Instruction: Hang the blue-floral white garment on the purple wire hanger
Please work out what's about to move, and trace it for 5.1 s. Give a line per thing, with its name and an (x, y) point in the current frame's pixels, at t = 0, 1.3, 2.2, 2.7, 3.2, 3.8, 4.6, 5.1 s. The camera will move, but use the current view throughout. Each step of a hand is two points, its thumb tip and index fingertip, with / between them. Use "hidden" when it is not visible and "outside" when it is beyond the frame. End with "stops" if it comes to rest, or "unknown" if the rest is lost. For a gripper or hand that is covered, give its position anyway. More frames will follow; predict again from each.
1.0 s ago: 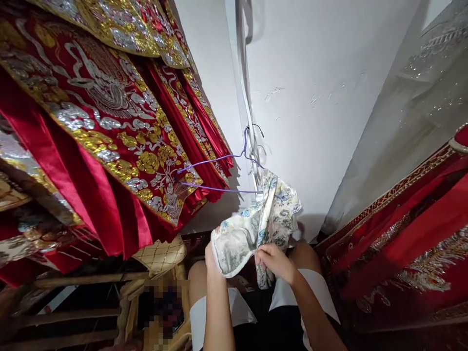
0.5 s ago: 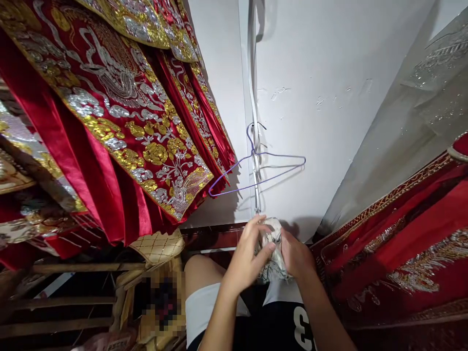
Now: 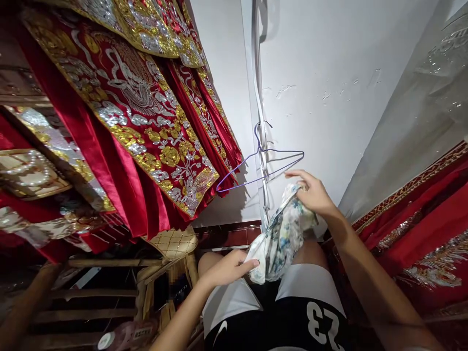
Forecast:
blue-floral white garment: (282, 234) (274, 225) (277, 212) (271, 205) (264, 196) (257, 247) (254, 203) (261, 217)
purple wire hanger: (262, 164) (275, 171) (266, 163) (265, 157) (264, 151) (217, 196) (249, 171) (256, 170)
left hand: (260, 265)/(242, 275) (214, 215)/(220, 218) (221, 179)/(226, 181) unknown
right hand: (295, 193)/(283, 175) (300, 194)/(300, 195) (321, 166)/(322, 170) unknown

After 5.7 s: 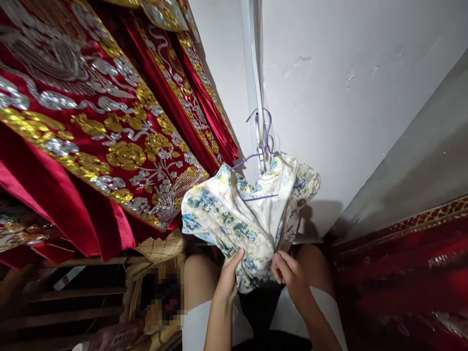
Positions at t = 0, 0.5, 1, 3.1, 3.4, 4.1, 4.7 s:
blue-floral white garment: (249, 219) (265, 211) (276, 208) (279, 268) (277, 295) (262, 230) (271, 221)
purple wire hanger: (260, 171) (260, 171) (260, 171) (260, 171) (260, 171) (260, 171) (277, 172)
left hand: (242, 249)/(242, 244) (258, 265)/(249, 251) (276, 272)/(275, 280) (270, 274)/(274, 255) (261, 263)/(275, 265) (222, 226)/(217, 235) (216, 202)/(213, 205)
right hand: (271, 253)/(274, 270) (267, 267)/(274, 283) (279, 242)/(280, 255) (290, 239)/(284, 258) (262, 286)/(267, 289) (285, 190)/(283, 195) (312, 193)/(319, 201)

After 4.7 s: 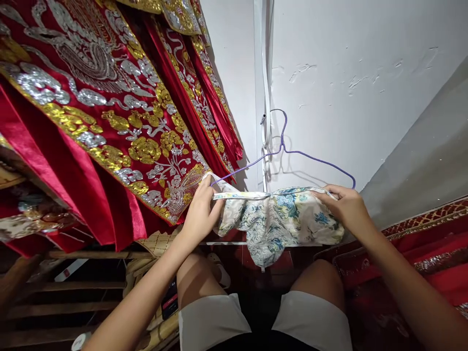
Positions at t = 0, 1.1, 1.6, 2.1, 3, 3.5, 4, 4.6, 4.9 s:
blue-floral white garment: (274, 219) hidden (274, 210) (276, 196) (266, 223) (260, 242) (246, 210) (248, 201) (262, 206)
purple wire hanger: (283, 171) hidden (277, 164) (301, 129) hidden hidden hidden (266, 186) (266, 186)

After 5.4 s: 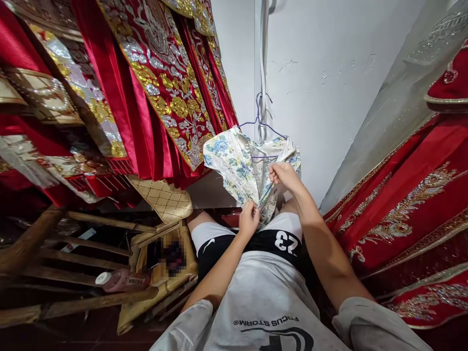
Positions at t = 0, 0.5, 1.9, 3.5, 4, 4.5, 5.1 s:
blue-floral white garment: (251, 174) (252, 170) (256, 182) (255, 206) (260, 200) (264, 194) (264, 188)
left hand: (257, 209)/(256, 212) (257, 208)/(255, 209) (259, 128)/(258, 132) (272, 169)/(267, 178) (271, 175)/(269, 185) unknown
right hand: (266, 169)/(269, 176) (257, 201)/(258, 204) (263, 137)/(264, 138) (252, 186)/(249, 189) unknown

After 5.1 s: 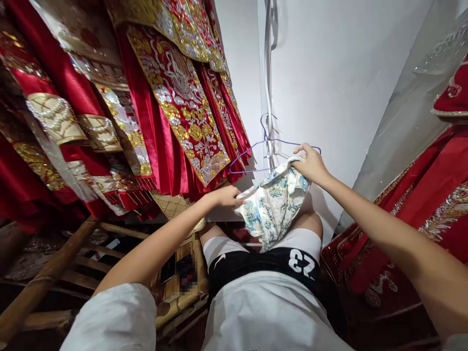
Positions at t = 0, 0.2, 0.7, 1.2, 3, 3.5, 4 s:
blue-floral white garment: (274, 203) (270, 201) (271, 197) (274, 197) (268, 195) (267, 192) (266, 189)
purple wire hanger: (268, 153) (268, 153) (268, 153) (269, 150) (270, 147) (270, 144) (269, 140)
left hand: (246, 203)/(236, 203) (238, 199)/(232, 201) (236, 178)/(235, 179) (241, 160)/(241, 163) (243, 152)/(245, 155) unknown
right hand: (291, 166)/(290, 158) (292, 170)/(285, 160) (294, 166)/(296, 172) (306, 162)/(314, 141) (296, 161)/(300, 156) unknown

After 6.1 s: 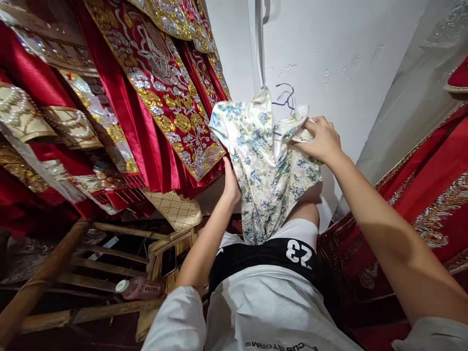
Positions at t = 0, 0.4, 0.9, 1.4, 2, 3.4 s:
blue-floral white garment: (265, 168) (267, 188) (261, 181) (264, 181) stops
right hand: (288, 140)/(297, 125) (282, 159)/(276, 151) (264, 198)/(267, 210) (266, 198)/(270, 208) (284, 199)/(290, 208) (272, 141)/(272, 143)

